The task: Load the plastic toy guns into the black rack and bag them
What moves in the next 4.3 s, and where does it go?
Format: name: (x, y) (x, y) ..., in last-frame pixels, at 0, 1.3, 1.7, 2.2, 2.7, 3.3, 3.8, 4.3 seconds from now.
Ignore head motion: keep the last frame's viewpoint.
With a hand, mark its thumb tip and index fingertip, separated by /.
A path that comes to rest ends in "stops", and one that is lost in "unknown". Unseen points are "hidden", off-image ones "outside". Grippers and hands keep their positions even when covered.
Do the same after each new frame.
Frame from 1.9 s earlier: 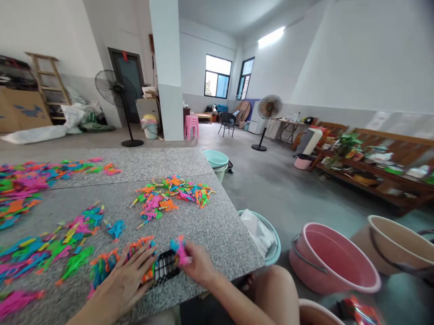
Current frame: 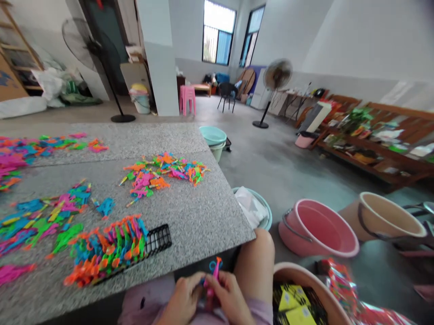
pink and blue toy guns: (214, 271) (166, 236) (159, 245) hidden hidden hidden hidden hidden
orange toy guns: (159, 183) (159, 183) (159, 183) (159, 183) (169, 206) (175, 210) (148, 228) hidden
left hand: (207, 285)/(212, 285) (144, 255)/(150, 244) (139, 253)/(149, 241) (147, 249)/(154, 240) (146, 249)/(153, 240) (146, 248)/(150, 237) (147, 247)/(151, 240) (148, 248)/(155, 241)
right hand: (208, 274)/(205, 287) (158, 252)/(159, 254) (152, 254)/(155, 252) (163, 211)/(161, 200) (177, 204)/(174, 203) (169, 229)/(171, 228) (150, 236)/(146, 229) unknown

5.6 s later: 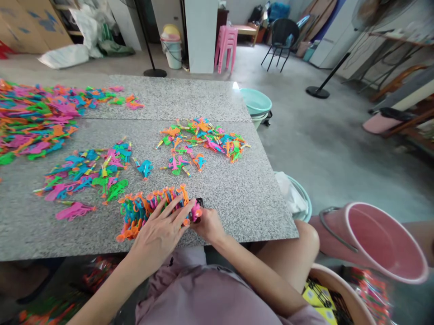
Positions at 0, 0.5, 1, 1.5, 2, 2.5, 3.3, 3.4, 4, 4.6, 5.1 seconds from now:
blue and orange toy guns: (197, 162) (197, 162) (202, 176) (210, 190) (196, 196) (190, 197) (186, 194) (186, 194) hidden hidden hidden
pink and green toy guns: (176, 166) (176, 166) (176, 166) (176, 166) (176, 166) (176, 166) (194, 174) (214, 189) (194, 214) hidden hidden
blue and pink toy guns: hidden hidden hidden hidden hidden hidden (177, 161) (177, 161) (177, 161) (182, 165) (216, 169)
left hand: (185, 221)/(196, 200) (191, 221)/(195, 211) (189, 222)/(196, 211) (188, 222)/(196, 210) (189, 221)/(196, 210) (190, 219)/(198, 208) (192, 219)/(197, 212) (190, 219)/(198, 211) (196, 222)/(201, 206) (198, 219)/(200, 211) (192, 218)/(198, 210)
right hand: (190, 222)/(191, 217) (203, 188)/(196, 183) (202, 172)/(202, 177) (204, 202)/(204, 197) (190, 208)/(187, 202) (190, 205)/(183, 197) (205, 182)/(205, 180) (211, 204)/(213, 201) (196, 223)/(194, 220) (193, 168)/(187, 164) (219, 180)/(223, 175)

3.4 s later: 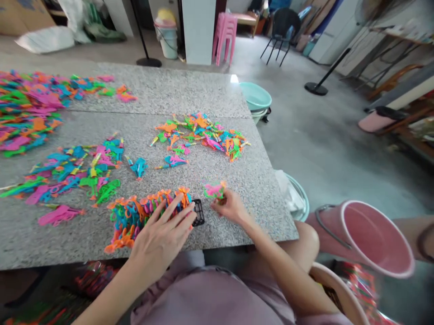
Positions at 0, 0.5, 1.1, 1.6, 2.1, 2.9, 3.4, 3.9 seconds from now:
pink and green toy guns: (214, 191) (193, 218) hidden hidden hidden hidden hidden hidden
blue and pink toy guns: (174, 162) (174, 162) (180, 165) (216, 170) (214, 194) (194, 203) (187, 199) (188, 197)
right hand: (210, 206)/(212, 203) (195, 227)/(192, 223) (191, 168)/(185, 163) (219, 181)/(222, 175) (202, 204)/(200, 195) (190, 204)/(187, 199) (185, 199)/(181, 196) (239, 155)/(230, 147)

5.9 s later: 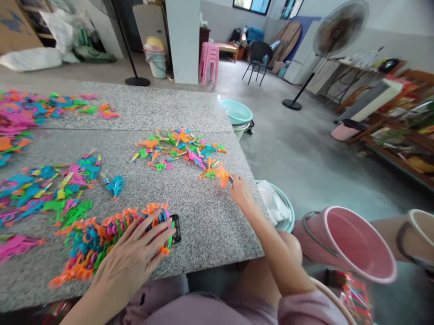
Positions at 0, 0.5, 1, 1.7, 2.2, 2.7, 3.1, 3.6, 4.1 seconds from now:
orange toy guns: (222, 175) (178, 208) (173, 210) hidden hidden hidden hidden hidden hidden
green and orange toy guns: (209, 173) (209, 173) (209, 173) (205, 218) (190, 229) (185, 230) (174, 232) hidden hidden
orange and blue toy guns: hidden (209, 162) (209, 162) (209, 162) (209, 162) (209, 162) (209, 162) (208, 161) (212, 185)
left hand: (165, 243)/(176, 228) (166, 243)/(176, 226) (177, 246)/(179, 228) (174, 241)/(179, 225) (171, 238)/(179, 225) (171, 238)/(178, 224) (175, 238)/(184, 217) (180, 239)/(179, 228) (176, 241)/(178, 230)
right hand: (233, 186)/(227, 182) (173, 215)/(171, 213) (194, 189)/(186, 183) (200, 222)/(200, 220) (181, 236)/(181, 234) (180, 237)/(178, 236) (176, 243)/(173, 233) (214, 171)/(207, 167) (218, 177)/(214, 179)

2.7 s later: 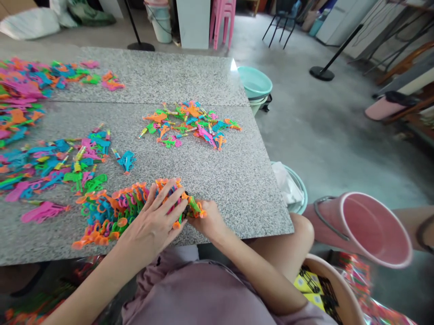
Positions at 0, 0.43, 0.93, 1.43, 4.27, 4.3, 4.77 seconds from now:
clear plastic bag: hidden hidden hidden hidden (315, 220) (289, 205) (232, 181)
green and orange toy guns: (195, 208) (184, 210) hidden hidden hidden hidden hidden
orange and blue toy guns: (220, 141) (220, 141) (219, 140) (222, 166) hidden hidden hidden
left hand: (182, 215)/(188, 202) (185, 215)/(194, 196) (190, 217)/(189, 206) (187, 218)/(188, 207) unknown
right hand: (190, 214)/(188, 213) (186, 219)/(183, 210) (224, 150)/(217, 146) (229, 158)/(224, 159) (280, 202)/(276, 177) (266, 206)/(265, 180) (249, 182)/(249, 183)

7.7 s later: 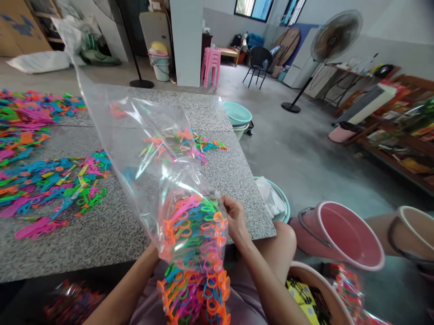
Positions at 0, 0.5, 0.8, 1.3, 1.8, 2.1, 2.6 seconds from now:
black plastic rack: (195, 266) (200, 255) (204, 248) (204, 248) (207, 258) (237, 264) (284, 251)
clear plastic bag: (159, 167) (198, 195) (196, 190) (200, 194) (204, 235) (235, 234) (284, 223)
right hand: (215, 209)/(218, 213) (219, 246)/(219, 260) (228, 227)/(225, 222) (231, 234)/(226, 237) (239, 279)/(234, 287) (276, 220)/(277, 239) (356, 183)/(371, 211)

